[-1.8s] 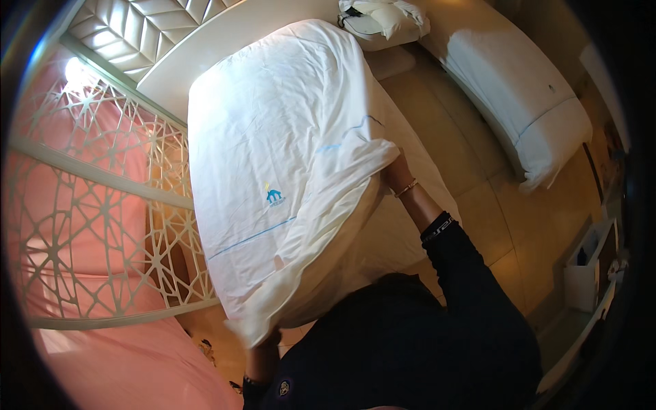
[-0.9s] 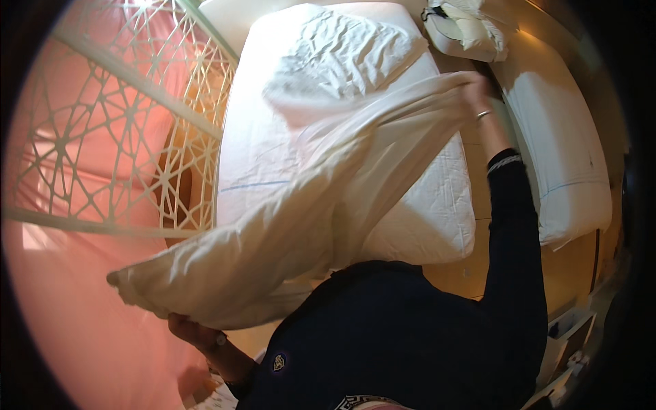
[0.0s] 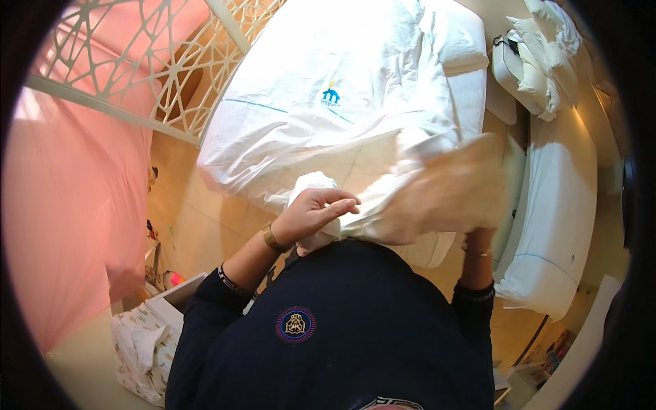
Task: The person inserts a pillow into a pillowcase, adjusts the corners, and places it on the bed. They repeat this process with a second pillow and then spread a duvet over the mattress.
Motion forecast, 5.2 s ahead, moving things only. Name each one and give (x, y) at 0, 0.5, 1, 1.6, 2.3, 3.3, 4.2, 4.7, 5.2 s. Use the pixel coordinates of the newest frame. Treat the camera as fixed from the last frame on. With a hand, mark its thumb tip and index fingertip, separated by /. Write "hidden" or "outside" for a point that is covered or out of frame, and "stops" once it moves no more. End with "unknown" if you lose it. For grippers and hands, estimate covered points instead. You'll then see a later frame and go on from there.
white duvet cover with blue logo: (343, 97) (332, 76) (327, 98) (324, 111) (364, 95) (347, 36) (354, 57) (346, 73) (387, 164)
cream quilted duvet: (436, 195) (437, 183) (400, 188) (353, 193) (437, 230) (387, 145) (332, 168) (347, 231) (366, 332)
left hand: (350, 209)/(353, 203) (276, 192)/(287, 191) (335, 198)/(336, 198) (380, 205)/(381, 211) (305, 173)/(313, 172) (226, 63)/(224, 48) (292, 137)/(302, 131) (295, 264)/(312, 253) (275, 268)/(310, 236)
right hand: (463, 195)/(470, 176) (561, 185)/(568, 181) (483, 210)/(492, 200) (377, 180)/(372, 173) (514, 271)/(502, 242) (443, 236)/(438, 221) (362, 237)/(363, 226) (429, 319)/(434, 304) (429, 399)/(437, 390)

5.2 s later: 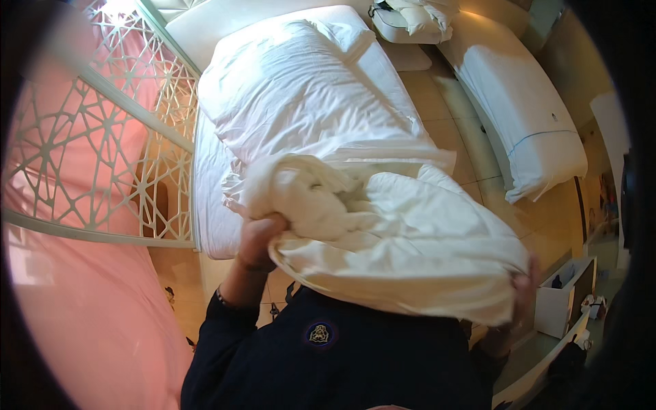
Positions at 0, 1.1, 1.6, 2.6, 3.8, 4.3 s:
white duvet cover with blue logo: (302, 102) (231, 162) (258, 53) (297, 82) (262, 62) (246, 71)
cream quilted duvet: (390, 236) (280, 95) (278, 128) (305, 176) (306, 149) (333, 106)
left hand: (281, 221)/(293, 186) (174, 39)/(178, 32) (243, 180)/(245, 179) (292, 234)/(292, 225) (272, 242)/(267, 241) (266, 202)/(262, 202)
right hand: (512, 273)/(511, 261) (372, 18)/(374, 16) (331, 177)/(339, 178) (338, 153)/(339, 161) (355, 151)/(357, 154) (445, 115)/(445, 113)

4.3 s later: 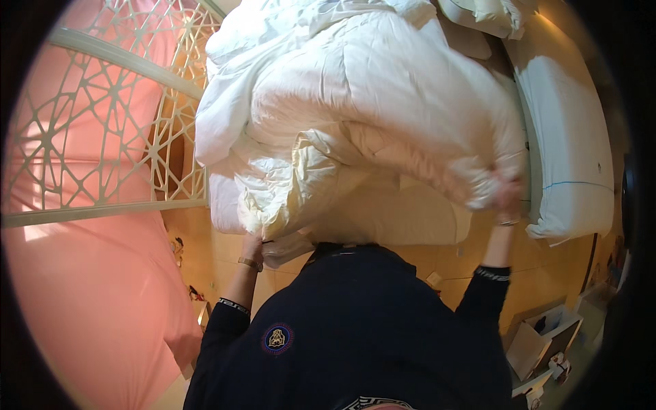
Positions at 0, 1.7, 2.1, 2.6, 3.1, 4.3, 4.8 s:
white duvet cover with blue logo: (251, 56) (246, 99) (245, 104) (249, 82) (267, 86) (286, 66) (286, 66)
cream quilted duvet: (359, 123) (295, 154) (315, 144) (302, 145) (311, 154) (296, 165) (314, 169)
left hand: (267, 225)/(265, 218) (255, 185)/(257, 188) (259, 243)/(251, 239) (232, 191)/(240, 181) (234, 161)/(236, 159) (243, 150)/(254, 155) (209, 198)/(213, 194)
right hand: (497, 171)/(498, 163) (266, 200)/(264, 201) (260, 182)/(274, 162) (216, 174)/(215, 172) (262, 211)/(257, 208) (267, 222)/(260, 216) (345, 192)/(345, 190)

